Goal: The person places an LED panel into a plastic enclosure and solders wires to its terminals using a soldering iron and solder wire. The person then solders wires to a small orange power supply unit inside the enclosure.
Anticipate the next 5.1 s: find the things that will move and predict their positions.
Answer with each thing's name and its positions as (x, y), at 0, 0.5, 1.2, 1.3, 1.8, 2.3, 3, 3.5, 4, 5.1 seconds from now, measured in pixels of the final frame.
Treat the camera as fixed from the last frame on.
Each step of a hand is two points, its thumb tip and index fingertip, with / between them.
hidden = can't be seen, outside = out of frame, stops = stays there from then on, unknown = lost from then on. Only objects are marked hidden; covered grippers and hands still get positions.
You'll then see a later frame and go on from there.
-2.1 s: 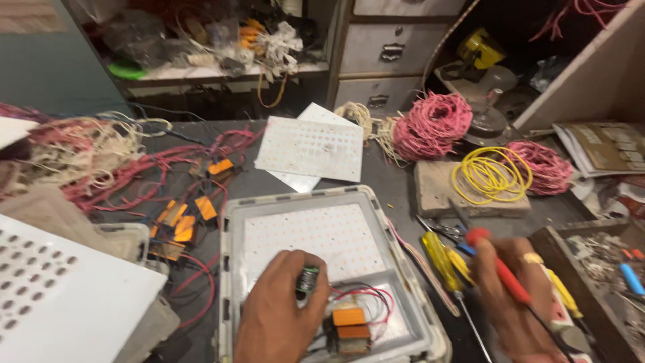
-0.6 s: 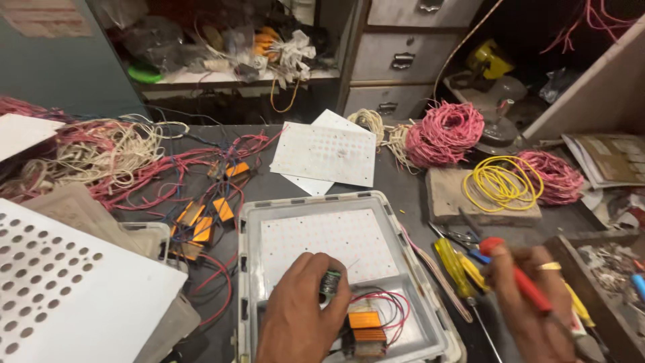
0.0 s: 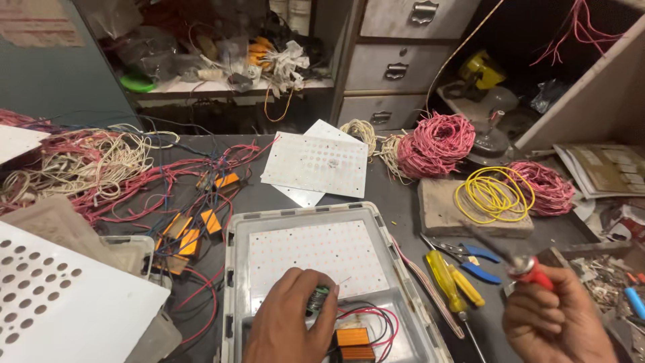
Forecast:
red-handled soldering iron: (530, 272) (514, 273) (490, 296) (484, 297) (478, 299) (471, 298) (466, 300) (467, 300) (472, 297) (465, 303)
small green solder wire spool: (317, 300) (329, 293) (359, 294) (358, 295) hidden hidden hidden hidden hidden hidden
left hand: (332, 294)/(326, 289) (343, 291)/(340, 284) (366, 294)/(362, 287) stops
right hand: (546, 267)/(531, 275) (526, 262)/(532, 302) (506, 278)/(491, 294) (496, 280)/(490, 298) (485, 277)/(478, 294) (471, 282)/(476, 300) (466, 284)/(476, 300) (466, 284)/(475, 300) (475, 283)/(482, 298) (466, 288)/(470, 299)

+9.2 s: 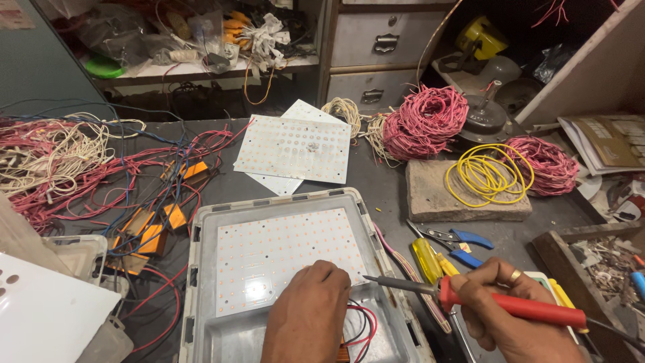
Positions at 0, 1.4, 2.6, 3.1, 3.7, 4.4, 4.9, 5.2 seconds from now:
red-handled soldering iron: (461, 296) (452, 299) (450, 306) (452, 305) (501, 296) (477, 317) (444, 330) (433, 333)
right hand: (463, 281)/(465, 292) (453, 286)/(459, 295) (449, 301)/(462, 299) (455, 303)/(464, 302) (513, 278)/(506, 299) (496, 313)/(502, 330) (463, 319)/(472, 331) (452, 317)/(459, 335)

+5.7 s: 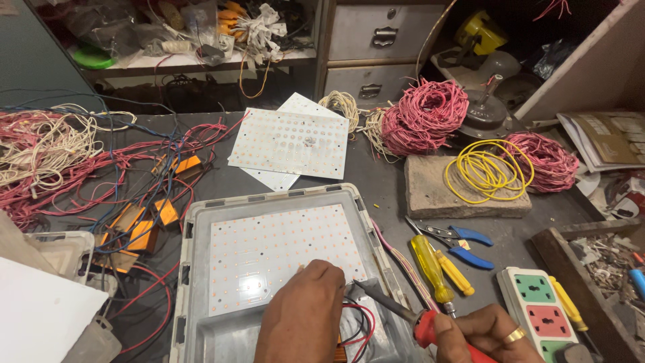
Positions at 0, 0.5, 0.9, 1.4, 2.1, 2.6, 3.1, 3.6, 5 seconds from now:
red-handled soldering iron: (430, 331) (427, 331) (427, 332) (428, 331) (467, 259) (465, 272) (457, 285) (448, 288) (445, 292)
right hand: (446, 318)/(458, 335) (443, 317)/(455, 334) (443, 317)/(455, 334) (445, 315)/(457, 333) (478, 241)/(486, 264) (471, 253)/(479, 272) (458, 267)/(461, 280) (445, 270)/(457, 283) (442, 275)/(456, 288)

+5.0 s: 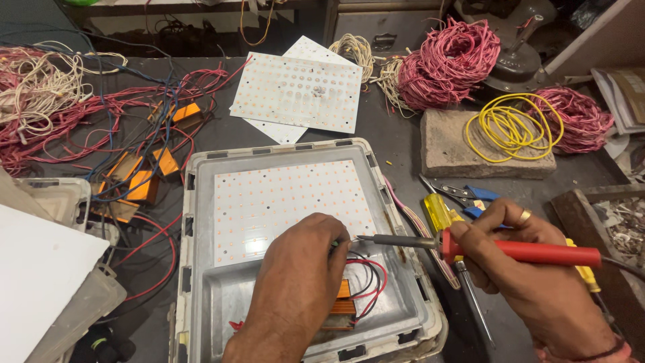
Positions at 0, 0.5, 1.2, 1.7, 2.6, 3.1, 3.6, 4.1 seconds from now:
red-handled soldering iron: (463, 247) (461, 247) (462, 246) (461, 245) (460, 247) (477, 238) (547, 209) (549, 202)
small green solder wire spool: (335, 245) (335, 243) (335, 243) (336, 244) (336, 243) (333, 244) (290, 209) hidden
left hand: (344, 246)/(342, 244) (345, 245)/(342, 243) (346, 245)/(343, 242) (347, 244)/(344, 243) (346, 245)/(344, 243) (346, 244)/(341, 247) (281, 177)/(292, 185) (27, 135)/(59, 137)
right hand: (461, 229)/(475, 244) (458, 230)/(472, 242) (460, 233)/(471, 246) (459, 231)/(472, 244) (456, 230)/(470, 243) (479, 220)/(488, 239) (571, 187)/(571, 217) (568, 180)/(563, 217)

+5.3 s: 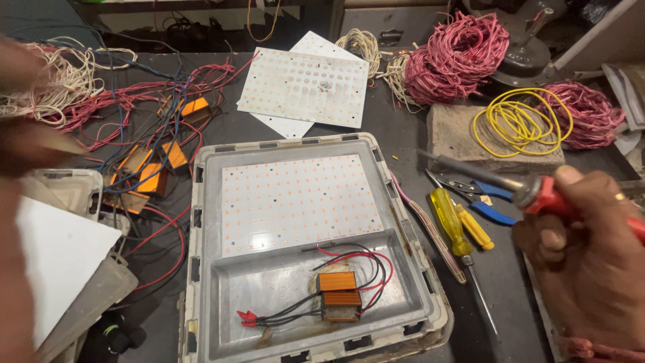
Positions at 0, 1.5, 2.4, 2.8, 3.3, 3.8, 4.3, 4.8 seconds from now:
red-handled soldering iron: (546, 198) (485, 228) (472, 233) (472, 236) (471, 240) (472, 247) (478, 243) (575, 207)
left hand: (38, 64)/(96, 67) (351, 234)/(354, 224) (351, 234)/(356, 227) (350, 234)/(356, 227) (350, 237)/(354, 229) (349, 238)/(350, 229) (350, 238)/(347, 232) (351, 235)/(353, 227)
right hand: (572, 177)/(573, 207) (489, 209)/(491, 225) (474, 217)/(480, 231) (473, 219)/(479, 230) (467, 226)/(482, 237) (467, 233)/(481, 244) (479, 224)/(488, 241) (601, 193)/(573, 211)

